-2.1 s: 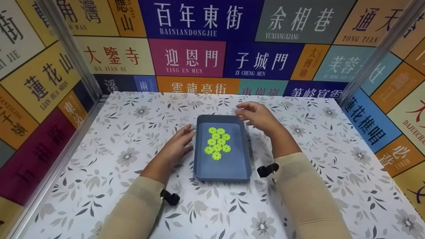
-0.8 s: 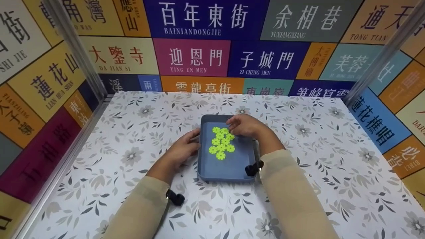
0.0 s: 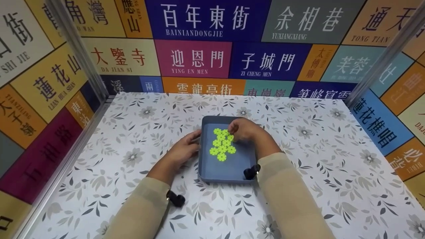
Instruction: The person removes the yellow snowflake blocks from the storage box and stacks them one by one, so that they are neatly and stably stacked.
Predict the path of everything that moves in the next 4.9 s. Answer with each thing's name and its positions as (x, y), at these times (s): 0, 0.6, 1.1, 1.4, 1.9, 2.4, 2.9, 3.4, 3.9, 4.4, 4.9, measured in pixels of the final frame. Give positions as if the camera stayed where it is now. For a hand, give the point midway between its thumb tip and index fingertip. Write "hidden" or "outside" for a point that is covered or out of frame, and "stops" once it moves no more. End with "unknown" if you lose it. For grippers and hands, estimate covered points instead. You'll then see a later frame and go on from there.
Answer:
yellow snowflake block: (230, 138) (229, 136) (234, 126) (245, 124) (257, 126) (264, 131) (266, 133) (266, 134) (265, 135) (264, 135) hidden
right hand: (236, 134) (235, 132) (238, 120) (249, 118) (263, 119) (271, 123) (275, 127) (275, 128) (276, 127) (271, 120) (254, 120)

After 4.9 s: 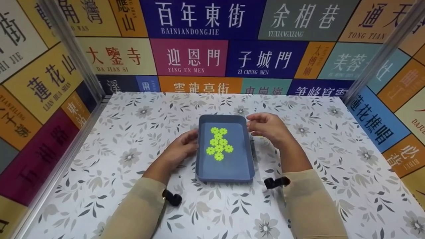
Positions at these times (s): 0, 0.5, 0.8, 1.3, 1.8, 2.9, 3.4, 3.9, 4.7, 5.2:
yellow snowflake block: (228, 149) (228, 149) (228, 149) (228, 149) (228, 149) (228, 148) (227, 144) (229, 126) (252, 119) (260, 125)
right hand: (251, 118) (235, 120) (232, 121) (229, 128) (232, 139) (233, 145) (232, 140) (233, 122) (257, 114) (267, 118)

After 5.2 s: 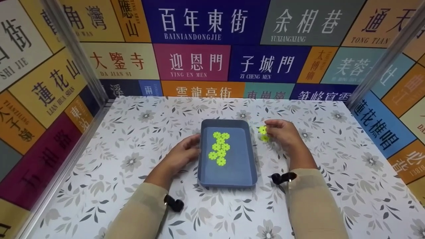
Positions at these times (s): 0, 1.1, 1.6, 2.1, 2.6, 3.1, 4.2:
yellow snowflake block: (263, 130) (265, 138) stops
right hand: (269, 123) (273, 129) (274, 125) (260, 120) (239, 121) (229, 121) (230, 131)

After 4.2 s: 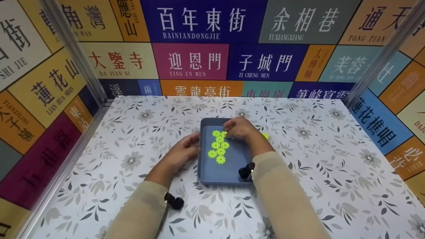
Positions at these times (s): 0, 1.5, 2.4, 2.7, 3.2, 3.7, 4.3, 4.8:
yellow snowflake block: (224, 134) (226, 132) (240, 117) (250, 118) (260, 124) (264, 132) (264, 135) (264, 135)
right hand: (229, 129) (230, 125) (245, 110) (256, 111) (266, 117) (272, 123) stops

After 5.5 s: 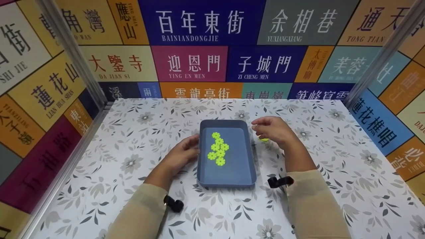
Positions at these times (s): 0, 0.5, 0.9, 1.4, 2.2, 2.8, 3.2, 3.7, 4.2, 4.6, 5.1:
yellow snowflake block: (224, 147) (224, 147) (224, 147) (224, 147) (224, 147) (224, 147) (224, 145) (225, 133) (241, 122) (255, 125) (264, 131)
right hand: (256, 123) (236, 129) (229, 129) (227, 130) (227, 138) (228, 144) (229, 142) (231, 127) (246, 116) (261, 119) (270, 124)

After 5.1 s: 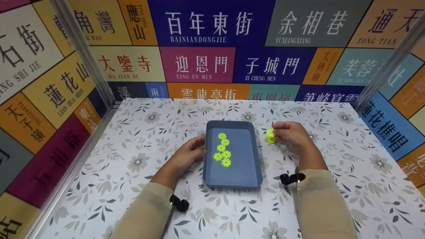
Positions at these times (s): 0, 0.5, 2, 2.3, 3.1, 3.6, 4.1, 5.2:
right hand: (277, 126) (277, 129) (278, 125) (275, 120) (246, 116) (229, 117) (225, 125) (224, 132)

